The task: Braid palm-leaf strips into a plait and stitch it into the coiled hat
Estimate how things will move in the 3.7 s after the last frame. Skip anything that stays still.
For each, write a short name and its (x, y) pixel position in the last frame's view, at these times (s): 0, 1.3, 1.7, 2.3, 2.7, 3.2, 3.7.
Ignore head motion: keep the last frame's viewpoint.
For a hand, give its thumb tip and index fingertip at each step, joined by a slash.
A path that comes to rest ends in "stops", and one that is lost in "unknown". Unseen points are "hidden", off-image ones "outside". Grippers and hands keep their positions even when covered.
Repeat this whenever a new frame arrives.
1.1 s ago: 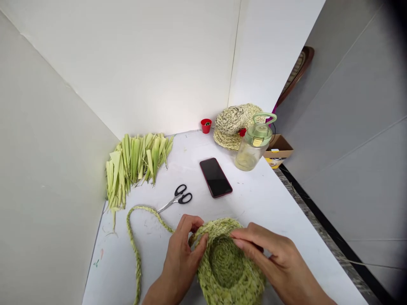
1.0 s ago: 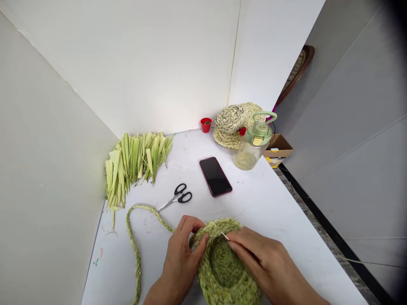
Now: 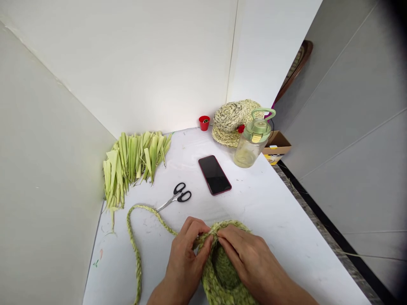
green coiled palm-leaf hat: (225, 269) (226, 269) (228, 273) (241, 277) (242, 275) (243, 275) (238, 269)
needle with white thread: (217, 236) hidden (216, 237) (221, 228) (230, 208) (268, 199) (309, 189)
left hand: (208, 235)/(211, 237) (207, 233)/(210, 236) (211, 238)/(215, 241) (213, 241)/(219, 246) (215, 241)/(219, 247) (215, 241)/(218, 247) (207, 235)/(209, 236)
right hand: (224, 239)/(221, 252) (227, 243)/(224, 254) (225, 240)/(224, 251) (226, 225)/(226, 231) (228, 201)/(232, 216) unknown

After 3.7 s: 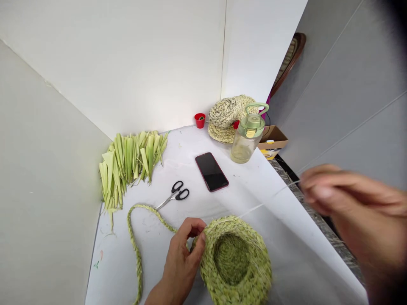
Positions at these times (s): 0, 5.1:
green coiled palm-leaf hat: (235, 262) (216, 231)
braided palm-leaf plait: (129, 221) (128, 212)
right hand: (313, 196)/(304, 195) (210, 205)/(211, 214)

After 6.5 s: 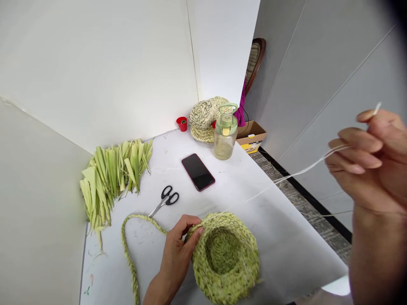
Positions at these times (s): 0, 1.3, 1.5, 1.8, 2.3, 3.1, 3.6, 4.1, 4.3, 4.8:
green coiled palm-leaf hat: (225, 257) (222, 255) (222, 255) (222, 255) (221, 256) (223, 258) (225, 261) (234, 267) (234, 265) (232, 253)
needle with white thread: (376, 112) (214, 227) (213, 227) (213, 227) (212, 229) (210, 227) (208, 224) (205, 221) (205, 220) (322, 102)
left hand: (200, 226)/(200, 225) (198, 223)/(199, 223) (197, 223)/(199, 222) (197, 223)/(198, 223) (197, 224)/(197, 224) (200, 226)/(200, 232) (201, 232)/(205, 230) (203, 236)/(210, 234) (203, 236)/(208, 232) (203, 235)/(206, 232)
right hand: (346, 127)/(340, 133) (220, 233)/(220, 245) (219, 232)/(217, 243) (220, 234)/(217, 244) (219, 234)/(217, 245) (217, 234)/(215, 245) (218, 236)/(214, 243) (211, 220)/(210, 227) (208, 215)/(210, 220) (311, 114)/(316, 119)

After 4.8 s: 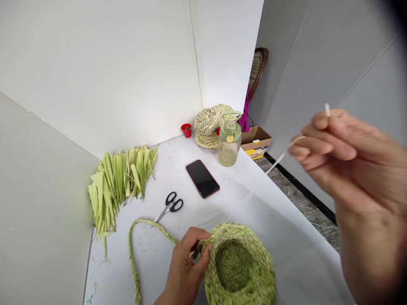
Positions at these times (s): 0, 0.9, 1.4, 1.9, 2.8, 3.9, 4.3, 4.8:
green coiled palm-leaf hat: (240, 266) (231, 267) (231, 268) (231, 269) (241, 279) (239, 266) (235, 273) (234, 274)
needle with white thread: (328, 113) (221, 239) (217, 238) (215, 237) (209, 232) (239, 219) (219, 245) (218, 244)
left hand: (208, 244)/(212, 242) (203, 238)/(203, 233) (205, 238)/(204, 239) (206, 240)/(204, 241) (209, 244)/(212, 245) (210, 244)/(203, 228) (207, 243)/(204, 241) (208, 244)/(207, 242)
right hand: (317, 124)/(323, 129) (226, 242)/(228, 257) (225, 242)/(224, 255) (219, 237)/(219, 251) (216, 229)/(218, 241) (244, 213)/(240, 218) (227, 250)/(227, 262) (226, 249)/(222, 261)

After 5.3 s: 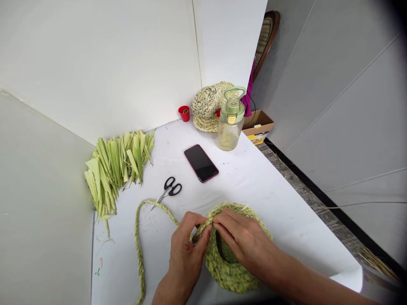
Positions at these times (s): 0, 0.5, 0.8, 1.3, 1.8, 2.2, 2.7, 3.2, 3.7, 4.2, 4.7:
green coiled palm-leaf hat: (231, 252) (231, 253) (232, 254) (232, 251) (243, 256) (243, 252) (242, 249) (234, 249) stops
needle with white thread: (212, 222) (214, 223) (214, 223) (216, 228) (211, 216) (222, 195) (279, 140) (221, 222) (218, 223) stops
left hand: (207, 226)/(208, 227) (206, 224)/(205, 221) (206, 225)/(208, 224) (205, 225)/(207, 224) (210, 230)/(213, 227) (211, 226)/(212, 225) (211, 226)/(212, 218) (207, 226)/(207, 221) stops
right hand: (219, 225)/(217, 235) (223, 230)/(218, 239) (223, 229)/(219, 240) (224, 234)/(224, 244) (217, 213)/(217, 220) (220, 181)/(223, 189) (278, 150)/(278, 154) (229, 226)/(227, 236) (225, 225)/(224, 238) (223, 224)/(220, 235) (223, 225)/(218, 233)

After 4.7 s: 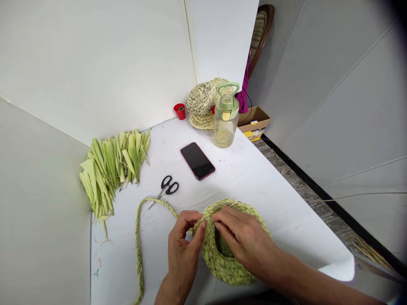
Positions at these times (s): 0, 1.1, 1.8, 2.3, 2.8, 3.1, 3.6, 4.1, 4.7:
green coiled palm-leaf hat: (230, 245) (237, 251) (242, 248) (243, 247) (239, 249) (240, 244) (237, 246) stops
needle with white thread: (212, 219) hidden (232, 175) (244, 169) (225, 199) (234, 201) (227, 220) (224, 222) (220, 220)
left hand: (204, 221)/(203, 219) (206, 225)/(207, 223) (208, 223)/(209, 222) (211, 220)/(212, 214) (207, 226)/(207, 214) (209, 222)/(210, 214) (209, 220)/(208, 213) (207, 217)/(210, 220) (208, 217)/(210, 221)
right hand: (219, 221)/(214, 230) (217, 217)/(218, 214) (237, 160)/(242, 171) (248, 167)/(245, 173) (233, 204)/(227, 207) (246, 210)/(236, 205) (234, 225)/(229, 233) (231, 226)/(228, 236) (226, 222)/(226, 234)

